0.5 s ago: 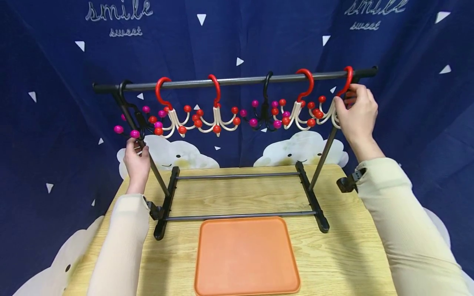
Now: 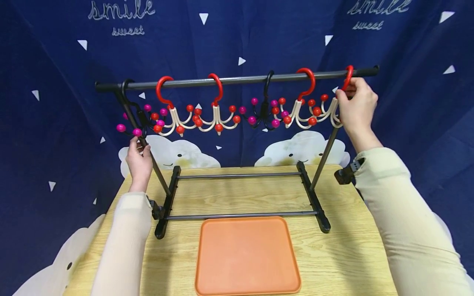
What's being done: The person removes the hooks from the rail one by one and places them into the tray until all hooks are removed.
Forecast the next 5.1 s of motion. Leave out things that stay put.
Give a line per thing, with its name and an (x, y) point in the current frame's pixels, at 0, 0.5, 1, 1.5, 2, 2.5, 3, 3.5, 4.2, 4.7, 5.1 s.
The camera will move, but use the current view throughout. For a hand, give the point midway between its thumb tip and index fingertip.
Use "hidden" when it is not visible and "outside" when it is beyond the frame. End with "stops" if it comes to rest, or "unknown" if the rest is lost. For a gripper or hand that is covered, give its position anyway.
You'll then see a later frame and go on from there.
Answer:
red and white multi-prong hook: (335, 104) (338, 92) (325, 114) (301, 150) (271, 177) (251, 202) (233, 221) (220, 230) (215, 232) stops
right hand: (344, 85) (348, 73) (334, 96) (307, 135) (276, 167) (253, 192) (235, 213) (221, 225) (218, 227) (233, 196) (249, 169)

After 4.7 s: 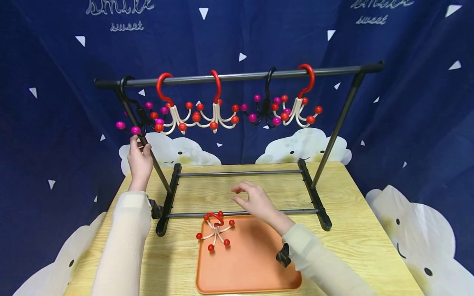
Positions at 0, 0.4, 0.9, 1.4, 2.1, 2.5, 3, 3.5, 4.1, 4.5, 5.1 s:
red and white multi-prong hook: (298, 103) (298, 103) (298, 103) (298, 103) (305, 99) (308, 101) (303, 129) (285, 159) (271, 186) (260, 201) (247, 221)
right hand: (234, 195) (250, 168) (283, 120) (310, 92) (314, 78) (318, 80) (313, 110) (293, 147) (275, 177) (263, 192) (250, 213)

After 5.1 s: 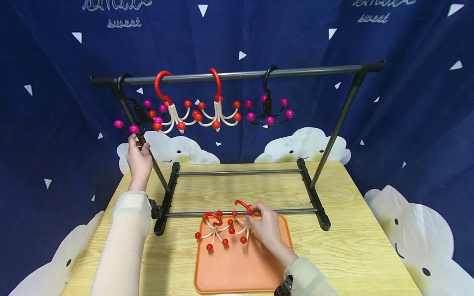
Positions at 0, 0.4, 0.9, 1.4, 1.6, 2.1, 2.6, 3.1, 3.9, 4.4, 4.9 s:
red and white multi-prong hook: (247, 221) (242, 226) stops
black hook with pink balls: (268, 103) (268, 103) (268, 103) (268, 103) (268, 103) (268, 103) (268, 103) (266, 102) (275, 103) (275, 133) (272, 161)
right hand: (249, 213) (243, 219) (240, 221) (259, 180) (266, 162) (280, 116) (270, 87) (266, 87) (275, 85) (275, 118) (274, 151)

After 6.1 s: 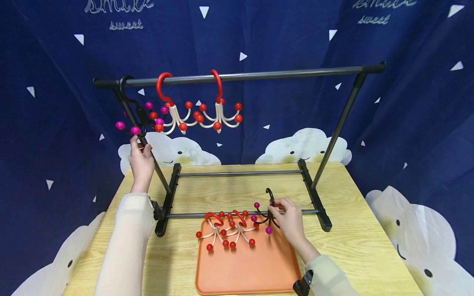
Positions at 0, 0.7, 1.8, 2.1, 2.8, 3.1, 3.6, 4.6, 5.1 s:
black hook with pink balls: (270, 213) (267, 226) stops
red and white multi-prong hook: (219, 107) (219, 107) (219, 107) (219, 107) (219, 107) (219, 107) (217, 107) (222, 102) (227, 128)
right hand: (272, 205) (268, 220) (270, 197) (266, 174) (241, 121) (234, 109) (220, 92) (221, 85) (225, 113)

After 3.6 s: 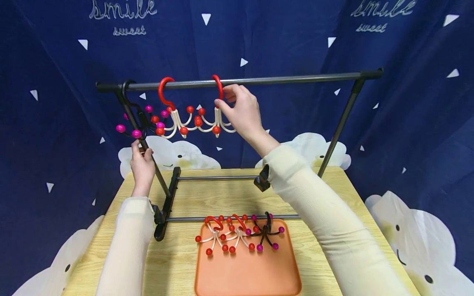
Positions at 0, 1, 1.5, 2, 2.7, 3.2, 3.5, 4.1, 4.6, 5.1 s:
red and white multi-prong hook: (218, 111) (224, 107) (229, 132) (229, 172) (225, 213) (219, 235) (217, 246) (214, 253) (213, 260) (213, 260)
right hand: (221, 96) (223, 89) (227, 117) (227, 160) (223, 202) (218, 226) (216, 236) (215, 248) (216, 258) (227, 234)

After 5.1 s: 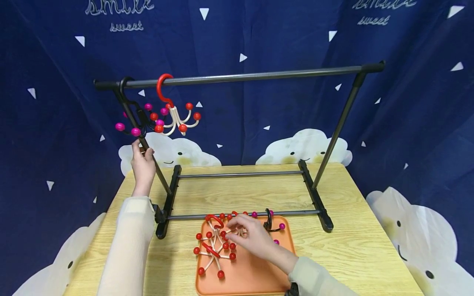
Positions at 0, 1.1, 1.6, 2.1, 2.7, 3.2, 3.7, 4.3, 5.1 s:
red and white multi-prong hook: (173, 110) (173, 110) (173, 110) (173, 110) (174, 111) (180, 109) (190, 111) (203, 128) (225, 160)
left hand: (148, 144) (139, 142) (113, 118) (134, 94) (163, 86) (167, 83) (177, 84) (193, 103) (220, 137)
right hand: (228, 232) (325, 139) (349, 118) (345, 112) stops

